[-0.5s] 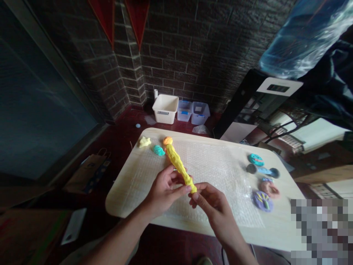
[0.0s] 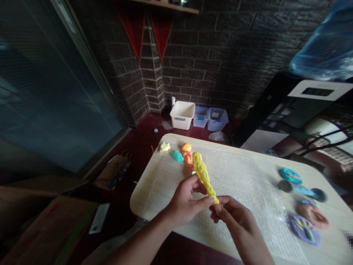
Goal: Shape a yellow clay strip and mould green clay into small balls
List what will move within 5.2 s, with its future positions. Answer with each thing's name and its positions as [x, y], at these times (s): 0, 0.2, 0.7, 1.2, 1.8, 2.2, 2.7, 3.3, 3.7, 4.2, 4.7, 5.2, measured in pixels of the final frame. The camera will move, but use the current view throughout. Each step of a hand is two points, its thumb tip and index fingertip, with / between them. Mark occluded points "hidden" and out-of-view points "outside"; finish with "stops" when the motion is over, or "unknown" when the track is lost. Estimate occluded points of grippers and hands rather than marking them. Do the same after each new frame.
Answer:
yellow clay strip: [205, 180] [204, 180] [206, 180] [216, 203] [221, 203] [219, 202] [219, 203] [222, 201] [229, 199] [239, 200] stops
left hand: [218, 199]/[212, 186] [218, 202]/[211, 187] [214, 192]/[210, 188] [223, 208]/[222, 205] [223, 208]/[219, 208] [219, 204]/[216, 205] [220, 204]/[218, 206] [188, 167]/[189, 169] [186, 159]/[187, 156] [188, 160]/[189, 158] stops
right hand: [215, 204]/[210, 207] [215, 204]/[210, 208] [216, 202]/[210, 205] [225, 201]/[217, 196] [225, 201]/[221, 203] [222, 203]/[218, 203] [221, 202]/[218, 203] [223, 200]/[221, 203] [231, 197]/[229, 201] [242, 198]/[238, 202] stops

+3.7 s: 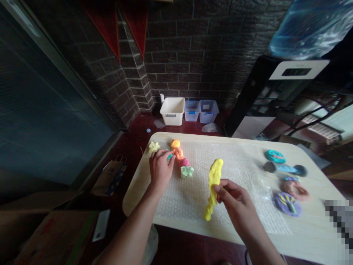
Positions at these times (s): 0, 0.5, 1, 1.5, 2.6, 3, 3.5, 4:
yellow clay strip: [213, 188] [222, 187] [222, 187] [221, 188] [231, 193] [231, 190] [233, 185] [235, 185]
left hand: [174, 156]/[175, 153] [177, 155]/[177, 154] [178, 156]/[177, 156] [177, 156]/[177, 156] [178, 157]/[178, 156] [178, 157]/[177, 157] [205, 175]/[204, 176] [238, 202]/[234, 202]
right hand: [215, 186]/[214, 190] [225, 186]/[222, 189] [226, 185]/[223, 188] [224, 186]/[222, 189] [235, 184]/[233, 191] [236, 184]/[233, 189] [238, 179]/[236, 182] [242, 179]/[240, 182]

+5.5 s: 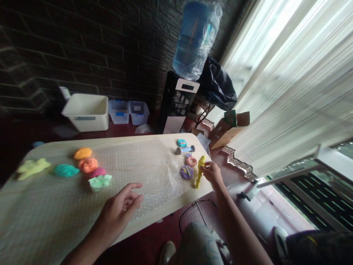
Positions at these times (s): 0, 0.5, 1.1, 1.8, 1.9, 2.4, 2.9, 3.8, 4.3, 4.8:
light green clay piece: [100, 182] [100, 182] [100, 182] [100, 182] [99, 181] [112, 176] [119, 176] [118, 182] [121, 179] [120, 173]
pink clay ball: [97, 173] [97, 173] [97, 173] [97, 173] [98, 173] [114, 166] [121, 163] stops
left hand: [141, 195]/[141, 188] [141, 196]/[141, 189] [138, 195]/[139, 189] [90, 180]/[90, 179] [97, 183]/[93, 179] [110, 178]/[113, 173] [121, 177]/[122, 175] [121, 180]/[121, 181] [119, 176]/[124, 175] [116, 175]/[116, 178]
right hand: [202, 165]/[204, 163] [203, 174]/[205, 173] [201, 179]/[201, 175] [115, 180]/[118, 175] [116, 177]/[118, 174] [113, 178]/[114, 169] [120, 176]/[120, 173] [115, 184]/[116, 176] [121, 178]/[120, 174] [124, 175]/[126, 168]

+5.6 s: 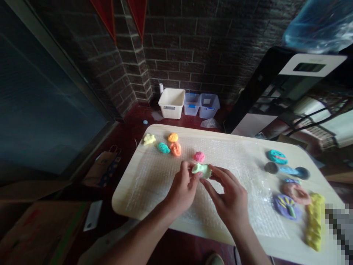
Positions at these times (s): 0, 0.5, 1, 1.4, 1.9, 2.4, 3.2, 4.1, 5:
light green clay piece: [201, 170] [207, 177] [207, 180] [205, 179] [208, 188] [208, 185] [203, 193] [204, 184] [204, 194]
left hand: [200, 172]/[198, 169] [208, 176]/[208, 175] [208, 175]/[206, 181] [208, 179]/[206, 177] [210, 181]/[207, 171] [210, 178]/[206, 178] [207, 176]/[205, 181] [205, 173]/[204, 181] [208, 176]/[206, 182]
right hand: [205, 181]/[207, 168] [205, 181]/[206, 175] [207, 187]/[205, 185] [205, 183]/[205, 175] [210, 183]/[205, 182] [214, 181]/[211, 180] [207, 185]/[206, 183] [211, 183]/[210, 188] [211, 179]/[209, 183]

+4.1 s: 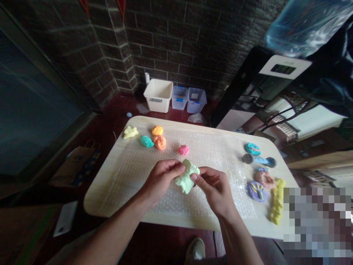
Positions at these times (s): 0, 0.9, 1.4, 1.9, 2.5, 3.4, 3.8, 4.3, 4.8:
light green clay piece: [186, 176] [186, 186] [184, 171] [190, 171] [192, 171] [192, 182] [188, 167] [190, 171] [190, 170]
left hand: [187, 166]/[187, 173] [190, 168]/[189, 174] [189, 166]/[184, 170] [193, 169]/[191, 170] [191, 167]/[192, 171] [199, 181]/[195, 182] [191, 169]/[190, 167] [194, 174]/[191, 176] [196, 173]/[195, 172]
right hand: [193, 175]/[192, 180] [193, 171]/[191, 175] [186, 176]/[187, 171] [196, 169]/[195, 168] [199, 169]/[195, 168] [198, 167]/[192, 175] [188, 175]/[187, 174] [194, 173]/[190, 173] [194, 170]/[188, 174]

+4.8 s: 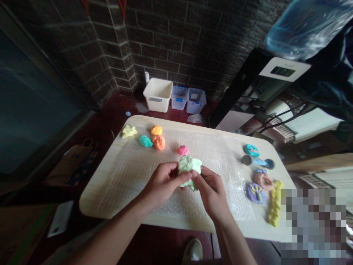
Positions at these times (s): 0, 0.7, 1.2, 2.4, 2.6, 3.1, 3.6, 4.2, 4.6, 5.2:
light green clay piece: [189, 171] [189, 170] [185, 170] [197, 169] [200, 166] [194, 171] [190, 160] [189, 162] [188, 166] [180, 165]
left hand: [195, 174]/[194, 173] [188, 166]/[188, 174] [191, 170]/[188, 171] [195, 172]/[194, 178] [195, 170]/[194, 177] [188, 167]/[186, 173] [187, 167]/[185, 167] [192, 172]/[189, 176] [190, 172]/[192, 175] [184, 163]/[185, 166]
right hand: [193, 171]/[187, 175] [197, 170]/[194, 176] [186, 179]/[185, 180] [189, 174]/[187, 181] [194, 172]/[191, 178] [185, 181]/[188, 179] [193, 171]/[190, 169] [190, 173]/[188, 176] [187, 178]/[187, 184] [184, 177]/[180, 181]

